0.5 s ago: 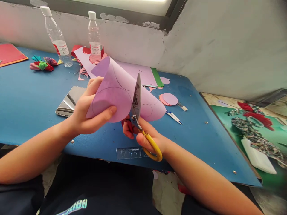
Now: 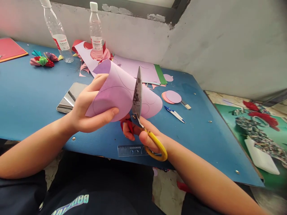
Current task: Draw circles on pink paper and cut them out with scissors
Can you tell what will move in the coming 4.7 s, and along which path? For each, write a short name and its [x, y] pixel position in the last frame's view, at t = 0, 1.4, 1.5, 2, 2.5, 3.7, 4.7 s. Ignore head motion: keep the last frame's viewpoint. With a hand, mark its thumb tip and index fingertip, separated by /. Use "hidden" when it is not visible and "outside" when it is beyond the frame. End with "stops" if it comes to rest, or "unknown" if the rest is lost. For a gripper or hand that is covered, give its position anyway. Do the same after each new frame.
left hand: [123, 120]/[101, 114] [120, 115]/[102, 114] [121, 116]/[103, 115] [121, 114]/[101, 115] [120, 108]/[105, 113] [115, 102]/[109, 110] [119, 109]/[99, 109]
right hand: [139, 136]/[119, 122] [143, 132]/[124, 126] [143, 131]/[122, 124] [140, 132]/[123, 124] [136, 131]/[128, 126] [135, 130]/[122, 122] [137, 131]/[124, 123]

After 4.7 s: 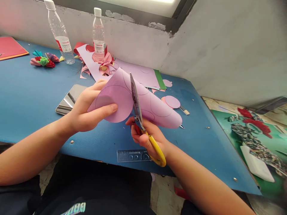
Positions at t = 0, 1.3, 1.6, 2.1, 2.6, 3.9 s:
left hand: [121, 114]/[100, 113] [122, 101]/[111, 106] [121, 97]/[108, 109] [126, 104]/[114, 109] [126, 115]/[118, 109] [128, 113]/[110, 112]
right hand: [138, 136]/[124, 127] [141, 134]/[127, 124] [141, 134]/[124, 123] [145, 138]/[122, 127] [139, 137]/[124, 124] [138, 137]/[124, 126]

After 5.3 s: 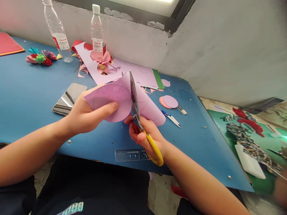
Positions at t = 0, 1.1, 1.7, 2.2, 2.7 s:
scissors with yellow and red handles: [139, 124] [139, 126] [137, 125] [136, 127] [131, 133]
lilac-pink paper with drawn circles: [126, 99] hidden [122, 102] [117, 104] [112, 114]
right hand: [135, 135]/[122, 125] [146, 134]/[122, 132] [138, 135]/[123, 130] [139, 132]/[121, 132] [130, 141]/[127, 142]

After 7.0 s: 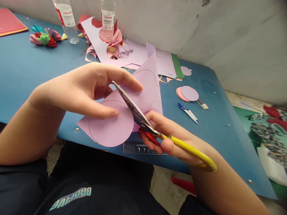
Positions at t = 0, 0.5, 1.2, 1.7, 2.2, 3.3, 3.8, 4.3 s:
right hand: [162, 147]/[147, 135] [161, 146]/[147, 135] [160, 148]/[146, 137] [159, 148]/[146, 137] [158, 141]/[149, 132] [161, 145]/[149, 134] stops

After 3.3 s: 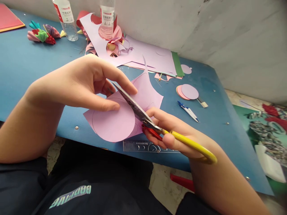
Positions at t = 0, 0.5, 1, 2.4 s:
scissors with yellow and red handles: [156, 128] [156, 128] [155, 129] [183, 113]
lilac-pink paper with drawn circles: [126, 110] [126, 110] [125, 110] [167, 71]
right hand: [161, 142]/[149, 131] [160, 138]/[148, 130] [160, 140]/[148, 130] [200, 141]/[163, 112]

